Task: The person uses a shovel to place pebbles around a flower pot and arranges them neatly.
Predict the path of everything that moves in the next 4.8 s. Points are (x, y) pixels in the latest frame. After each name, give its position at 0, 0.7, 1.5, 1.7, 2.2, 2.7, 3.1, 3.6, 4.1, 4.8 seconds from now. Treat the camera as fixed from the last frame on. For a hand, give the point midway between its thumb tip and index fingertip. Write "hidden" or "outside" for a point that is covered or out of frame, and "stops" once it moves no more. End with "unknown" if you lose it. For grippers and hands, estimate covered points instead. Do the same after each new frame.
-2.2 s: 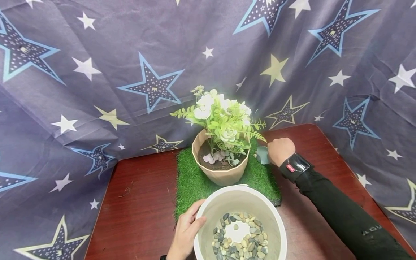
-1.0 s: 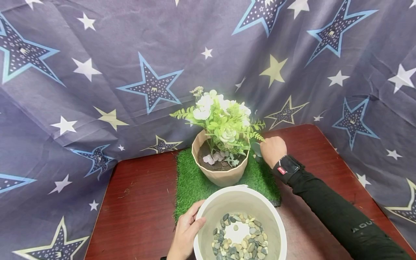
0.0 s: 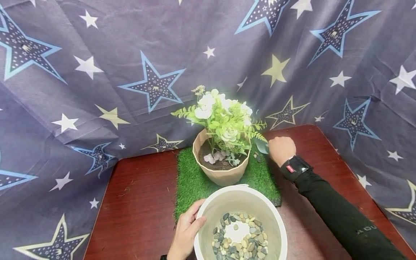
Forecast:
light blue plastic shovel: (263, 147) (264, 156) (262, 151) (261, 150) (264, 147) (259, 147) (258, 147) (266, 147) (271, 165) (237, 218)
right hand: (265, 148) (266, 157) (263, 152) (262, 151) (264, 149) (260, 149) (259, 149) (267, 150) (280, 168) (246, 212)

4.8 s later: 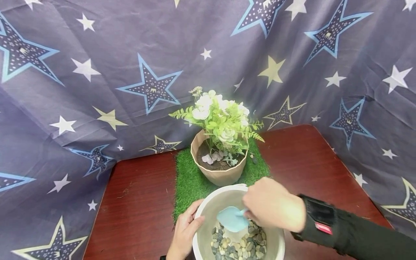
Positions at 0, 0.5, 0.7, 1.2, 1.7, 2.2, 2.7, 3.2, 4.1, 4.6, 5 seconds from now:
light blue plastic shovel: (235, 217) (227, 219) (228, 221) (234, 232) (230, 234) (225, 237) (227, 235) (231, 227) (259, 191) (273, 167) (272, 173)
scoopful of dark and tan pebbles: hidden hidden hidden hidden hidden (214, 246) (214, 245) (215, 236) (240, 193) (257, 166) (259, 171)
right hand: (243, 211) (229, 208) (229, 209) (234, 218) unknown

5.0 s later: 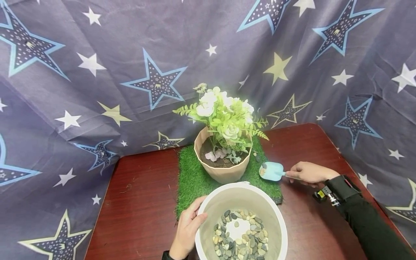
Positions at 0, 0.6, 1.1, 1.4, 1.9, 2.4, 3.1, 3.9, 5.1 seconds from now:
light blue plastic shovel: (275, 172) (271, 170) (270, 167) (270, 168) (271, 169) (272, 168) (275, 166) (279, 164) (227, 218)
right hand: (281, 177) (274, 174) (273, 169) (273, 169) (274, 170) (274, 169) (277, 167) (285, 168) (230, 207)

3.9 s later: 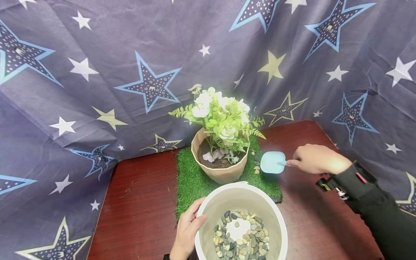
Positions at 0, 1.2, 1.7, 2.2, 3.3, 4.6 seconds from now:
light blue plastic shovel: (276, 162) (226, 219) (238, 231) (235, 236) hidden (237, 240)
right hand: (283, 167) (229, 208) (238, 218) (238, 229) unknown

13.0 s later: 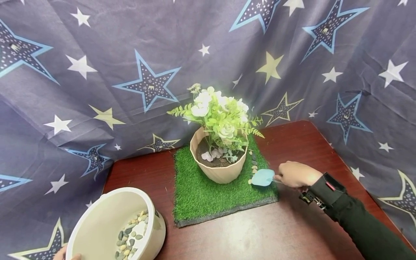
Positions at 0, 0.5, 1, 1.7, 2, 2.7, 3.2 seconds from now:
light blue plastic shovel: (266, 178) (219, 194) (157, 214) (159, 203) (156, 206) (166, 221) (161, 225)
white bucket of pebbles: hidden (125, 230) (149, 227) (153, 222) (151, 222) (155, 221) (156, 221)
right hand: (270, 181) (234, 197) (169, 209) (163, 208) (161, 211) (170, 215) (165, 223)

